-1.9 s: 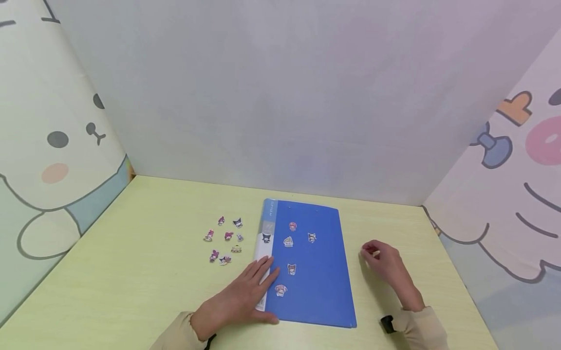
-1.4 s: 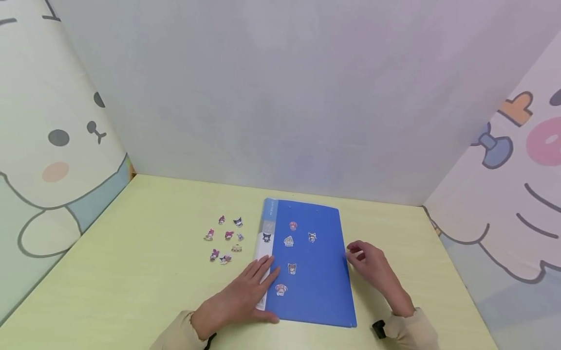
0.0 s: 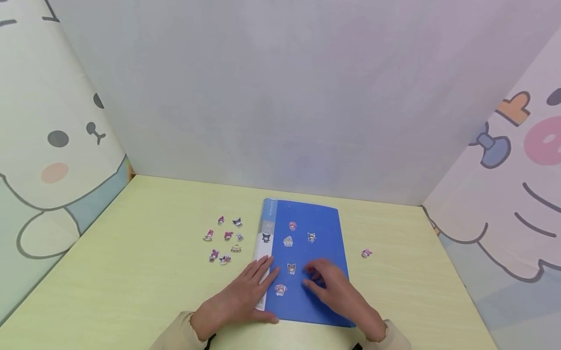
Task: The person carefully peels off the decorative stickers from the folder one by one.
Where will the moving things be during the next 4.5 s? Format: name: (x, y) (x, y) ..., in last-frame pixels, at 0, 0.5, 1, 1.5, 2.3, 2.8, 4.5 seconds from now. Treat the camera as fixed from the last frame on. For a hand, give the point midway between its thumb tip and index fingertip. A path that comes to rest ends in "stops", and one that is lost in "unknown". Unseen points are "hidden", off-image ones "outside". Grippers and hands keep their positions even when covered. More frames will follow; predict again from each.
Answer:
pink and white bunny sticker: (280, 290) (280, 290) (280, 290) (280, 290) (287, 293) (295, 292) (333, 269)
right hand: (304, 280) (289, 296) (282, 301) (281, 304) (285, 297) (292, 294) (336, 271)

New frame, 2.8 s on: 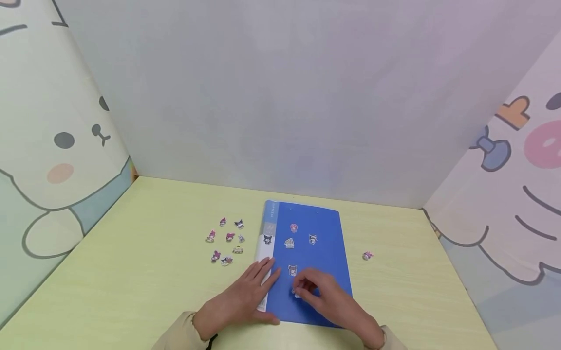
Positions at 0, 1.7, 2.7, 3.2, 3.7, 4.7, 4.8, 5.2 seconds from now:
pink and white bunny sticker: (296, 294) (334, 271) (359, 268) hidden hidden hidden hidden (366, 267)
right hand: (293, 295) (337, 273) (360, 270) (368, 270) (367, 267) (342, 261) (338, 262) (322, 266)

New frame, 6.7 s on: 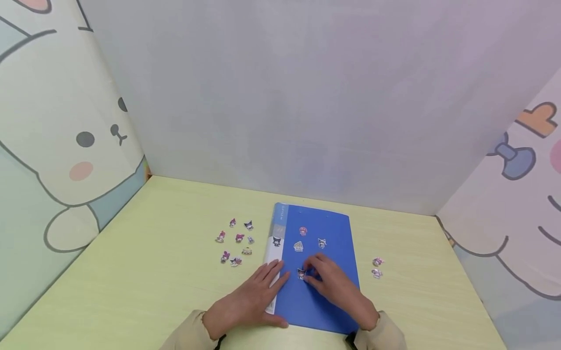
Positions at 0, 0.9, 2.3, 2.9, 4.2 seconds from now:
black-eared Kuromi sticker: (302, 274) (309, 271) (344, 255) (357, 251) (364, 254)
right hand: (305, 278) (310, 271) (346, 258) (361, 255) (367, 257)

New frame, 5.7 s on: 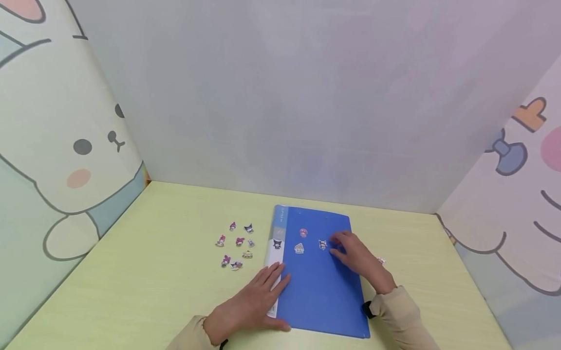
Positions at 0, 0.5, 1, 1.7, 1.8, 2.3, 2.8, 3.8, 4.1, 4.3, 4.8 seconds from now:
black and white Kuromi sticker: (323, 245) (322, 245) (322, 245) (322, 245) (323, 244) (334, 244) (347, 243) (366, 243) stops
right hand: (333, 250) (328, 249) (325, 248) (326, 248) (327, 247) (337, 243) (350, 244) (371, 245) stops

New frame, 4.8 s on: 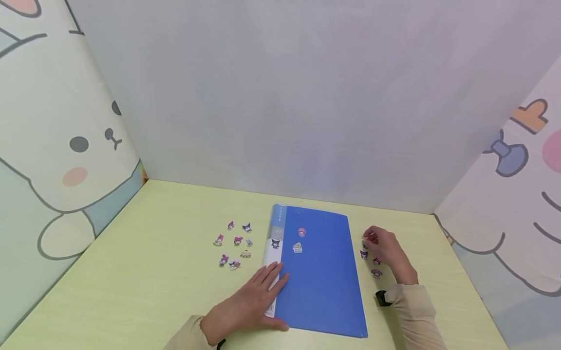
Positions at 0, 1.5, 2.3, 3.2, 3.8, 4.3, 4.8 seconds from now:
right hand: (368, 243) (331, 244) (313, 249) (302, 255) stops

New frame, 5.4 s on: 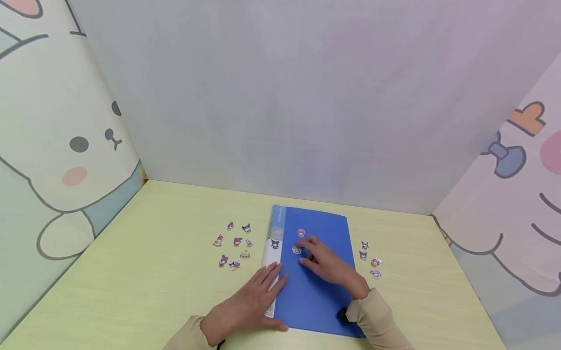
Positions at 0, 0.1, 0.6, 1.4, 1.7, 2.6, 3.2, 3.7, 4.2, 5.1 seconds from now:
white cupcake-shaped sticker: (296, 250) (296, 250) (297, 250) (297, 251) (299, 251) (313, 248) (327, 245) (344, 242) (352, 243) (364, 242)
right hand: (298, 256) (298, 257) (301, 257) (300, 257) (301, 256) (316, 249) (331, 248) (349, 245) (356, 244) (370, 245)

